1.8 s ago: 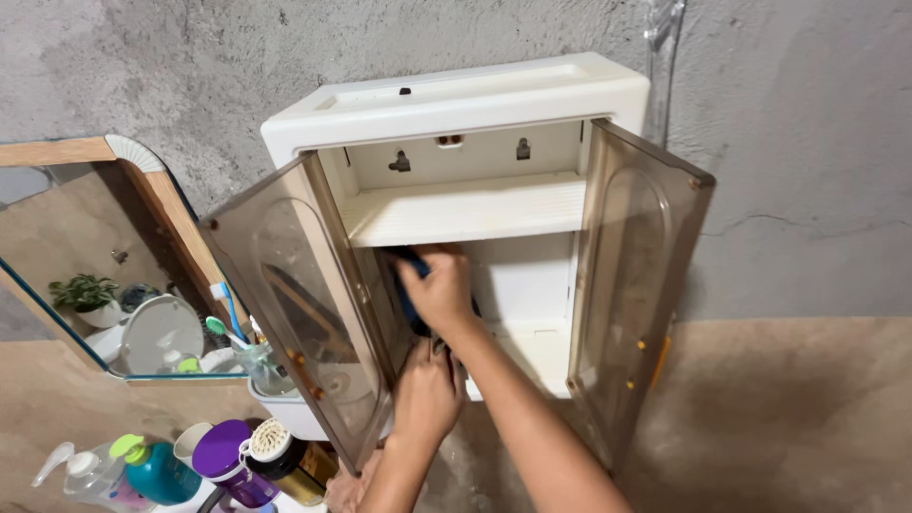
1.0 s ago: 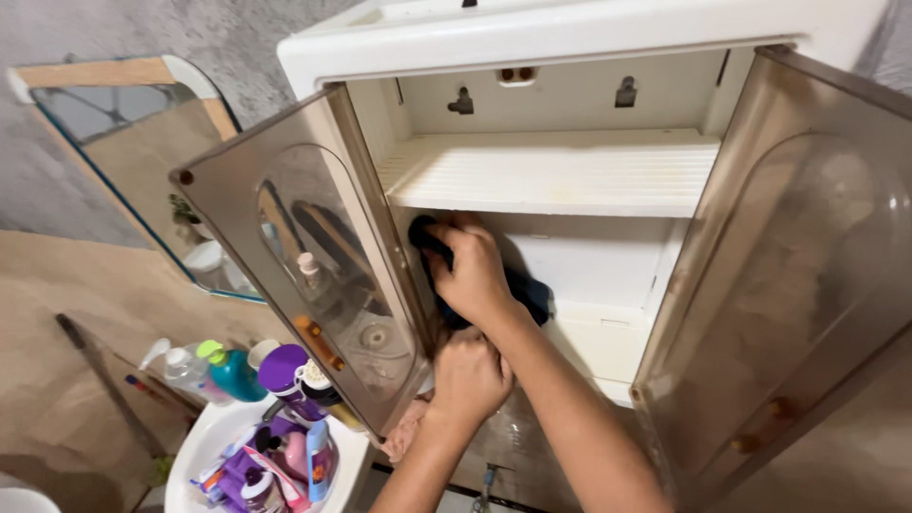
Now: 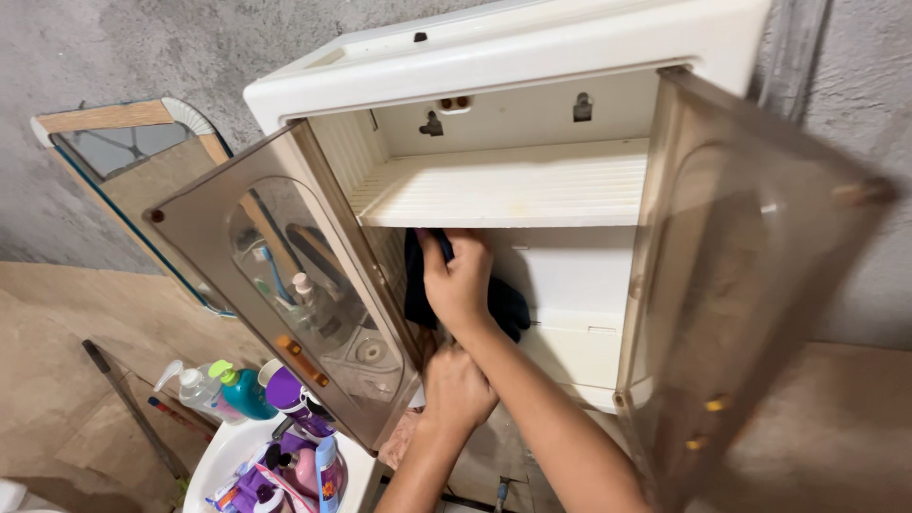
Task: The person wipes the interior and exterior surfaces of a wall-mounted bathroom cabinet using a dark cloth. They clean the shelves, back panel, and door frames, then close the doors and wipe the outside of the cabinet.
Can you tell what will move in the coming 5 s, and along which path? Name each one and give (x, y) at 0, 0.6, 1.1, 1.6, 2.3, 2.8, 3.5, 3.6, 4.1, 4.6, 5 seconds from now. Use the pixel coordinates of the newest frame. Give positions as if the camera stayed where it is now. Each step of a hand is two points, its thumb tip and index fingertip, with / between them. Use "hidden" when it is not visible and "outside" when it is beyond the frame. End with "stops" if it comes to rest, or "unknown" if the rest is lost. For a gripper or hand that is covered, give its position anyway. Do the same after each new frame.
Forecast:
dark blue and black cloth: (463, 289) (484, 287) (478, 287) (477, 292) (477, 295) (487, 289) (426, 283) (419, 289) (423, 290) (433, 304) (447, 324)
left hand: (504, 358)/(490, 359) (501, 358)/(484, 368) (497, 356)/(481, 368) (495, 355)/(481, 362) (499, 349)/(485, 361) (502, 352)/(489, 353) (495, 348)/(486, 341) (495, 349)/(487, 344) (487, 362)/(474, 361) (460, 410)/(464, 388) (449, 424)/(450, 406)
right hand: (425, 231)/(424, 219) (411, 276)/(389, 239) (413, 278)/(392, 251) (418, 274)/(401, 241) (405, 278)/(373, 235) (420, 250)/(390, 203) (435, 254)/(407, 214) (435, 272)/(399, 219) (433, 303)/(413, 247) (446, 309)/(428, 257) (436, 357)/(451, 317)

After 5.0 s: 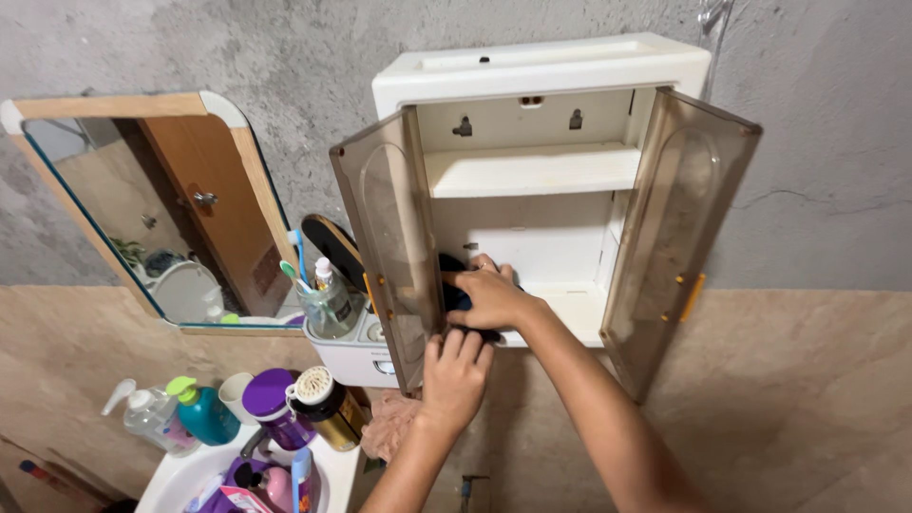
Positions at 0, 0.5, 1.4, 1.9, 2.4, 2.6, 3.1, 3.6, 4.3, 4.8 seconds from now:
dark blue and black cloth: (459, 296) (500, 296) (491, 305) (526, 287) (495, 259) (487, 264) (498, 271) (522, 293) (546, 292) (528, 301)
left hand: (484, 361)/(484, 346) (465, 361)/(472, 333) (456, 387)/(463, 339) (461, 385)/(464, 346) (460, 391)/(461, 356) (464, 385)/(463, 353) (463, 387)/(462, 358) (466, 388)/(464, 352) (466, 390)/(466, 359) (469, 382)/(465, 349)
right hand: (454, 322)/(458, 293) (512, 320)/(495, 309) (463, 299)/(466, 285) (495, 248)/(517, 230) (474, 250)/(481, 232) (461, 270)/(449, 244) (458, 300)/(466, 295) (478, 293)/(499, 274) (552, 255)/(559, 246) (516, 292)/(549, 288)

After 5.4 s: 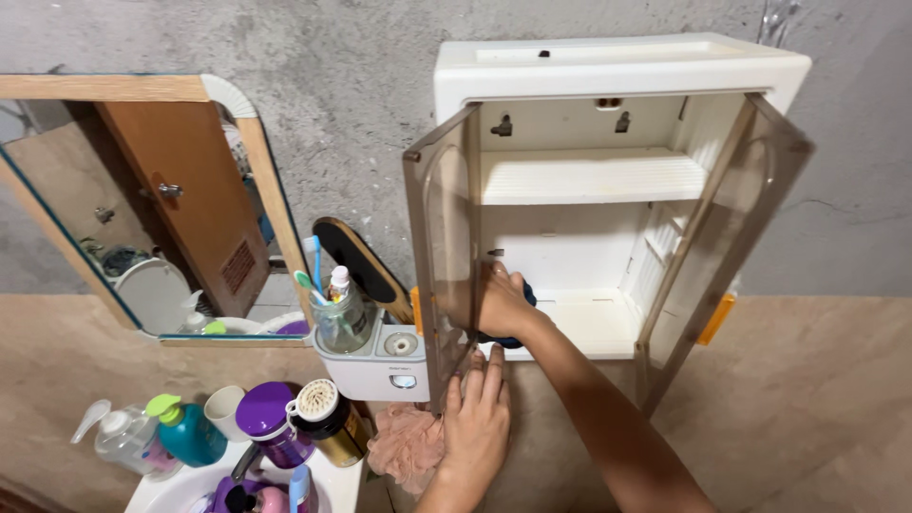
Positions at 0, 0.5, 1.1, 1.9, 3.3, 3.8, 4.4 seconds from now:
dark blue and black cloth: (510, 311) (509, 321) (572, 307) (601, 377) (548, 345) (525, 349) (564, 363)
left hand: (499, 401)/(494, 379) (495, 403)/(492, 382) (487, 407)/(486, 388) (535, 403)/(524, 359) (490, 390)/(492, 343) (491, 395)/(505, 353) (497, 397)/(507, 344)
right hand: (463, 317)/(463, 308) (492, 320)/(478, 303) (620, 291)/(581, 271) (594, 374)/(625, 370) (561, 357)/(545, 334) (523, 371)/(516, 345) (566, 378)/(561, 342)

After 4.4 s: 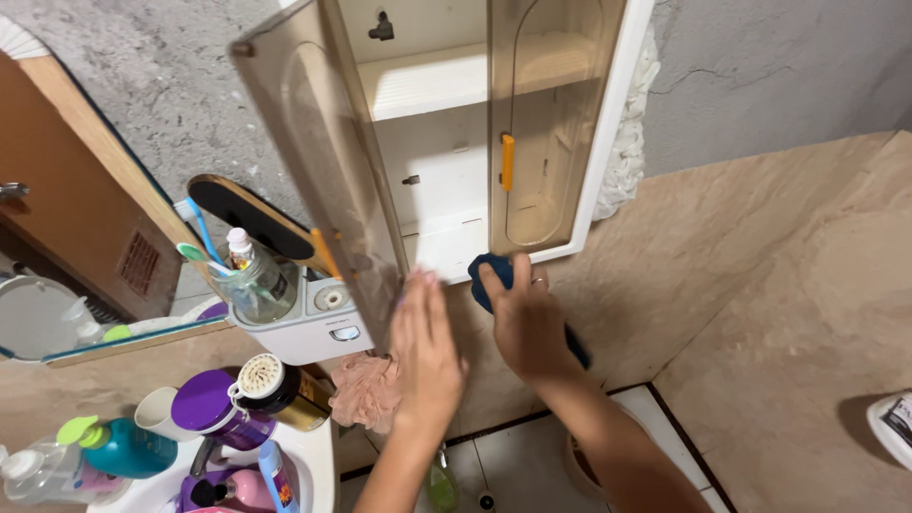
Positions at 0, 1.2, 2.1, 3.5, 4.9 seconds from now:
dark blue and black cloth: (493, 282) (469, 280) (532, 264) (474, 312) (535, 295)
translucent brown cabinet door: (544, 125) (647, 120) (653, 108) (633, 122) (674, 131)
left hand: (436, 332)/(432, 276) (637, 312)/(650, 256) (680, 331)/(667, 277) (645, 343)/(637, 289) (458, 305)/(469, 296)
right hand: (497, 296)/(487, 263) (473, 299)/(460, 268) (545, 277)/(537, 241) (455, 278)/(454, 241) (549, 223)/(538, 233)

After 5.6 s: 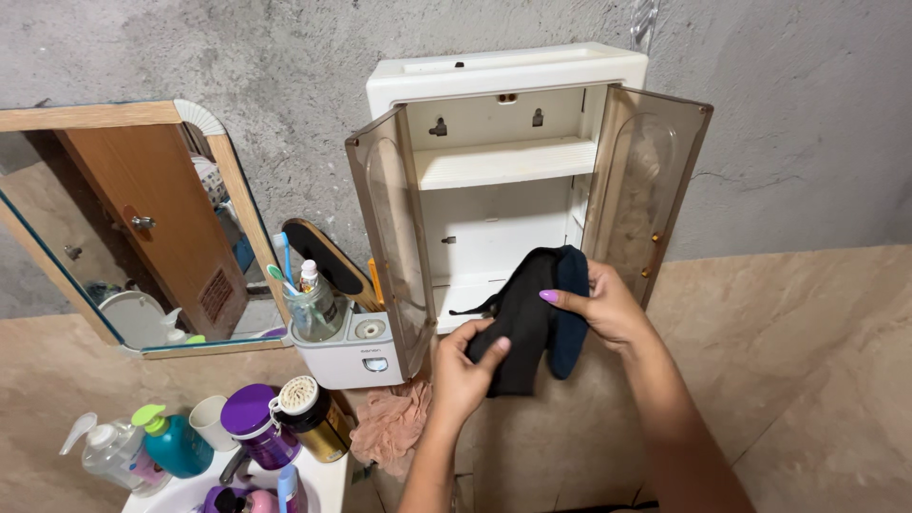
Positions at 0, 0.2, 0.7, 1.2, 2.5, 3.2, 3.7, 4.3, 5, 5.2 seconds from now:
dark blue and black cloth: (532, 319) (534, 335) (507, 344) (540, 320) (519, 217) (481, 220) (464, 224) (500, 230) (525, 250) (509, 247)
left hand: (504, 344)/(497, 326) (481, 327)/(487, 322) (463, 311)/(467, 295) (522, 339)/(514, 305) (516, 332)/(493, 293) (510, 341)/(493, 297) (491, 328)/(497, 310) (469, 324)/(480, 303) (499, 326)/(496, 294) (499, 326)/(495, 296)
right hand: (546, 293)/(548, 282) (545, 295)/(562, 285) (521, 329)/(516, 322) (563, 251)/(534, 256) (523, 225)/(503, 208) (454, 225)/(452, 217) (456, 255)/(442, 245) (522, 239)/(482, 215) (525, 272)/(504, 260) (526, 267)/(498, 243)

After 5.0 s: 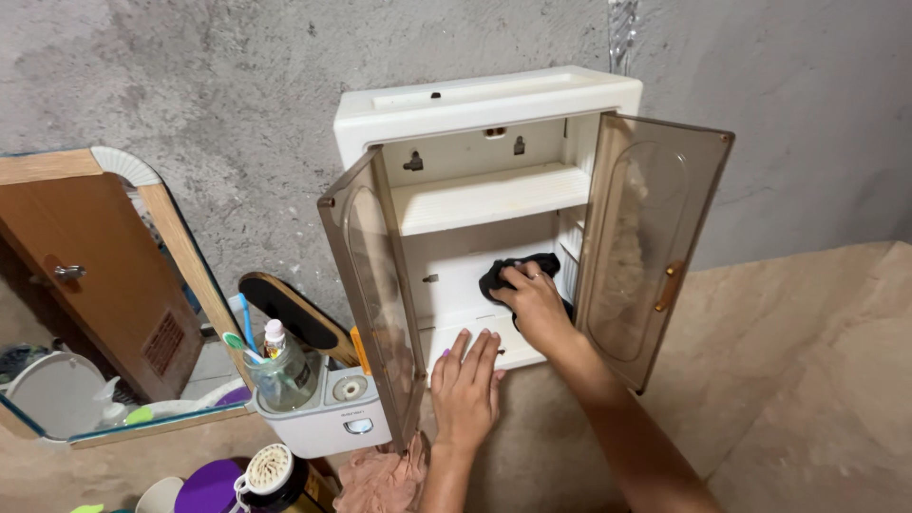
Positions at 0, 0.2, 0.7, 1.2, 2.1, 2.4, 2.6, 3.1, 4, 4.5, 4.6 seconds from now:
dark blue and black cloth: (516, 279) (500, 279) (513, 251) (501, 283) (478, 258) (463, 243) (452, 242) (433, 296) (517, 332) (517, 329) (491, 322)
left hand: (499, 369)/(493, 334) (499, 368)/(492, 336) (500, 370)/(491, 337) (500, 366)/(491, 335) (510, 380)/(473, 338) (514, 392)/(469, 350) (515, 396)/(472, 360) (514, 400)/(466, 365) (507, 398)/(461, 365) (506, 404)/(453, 369) (508, 408)/(452, 370)
right hand: (518, 303)/(494, 292) (521, 299)/(488, 276) (504, 255)/(501, 237) (513, 272)/(549, 240) (484, 248)/(493, 248) (445, 260)/(445, 266) (424, 271)/(416, 249) (446, 325)/(441, 320) (497, 312)/(502, 315) (515, 331)/(498, 313) (504, 338)/(470, 319)

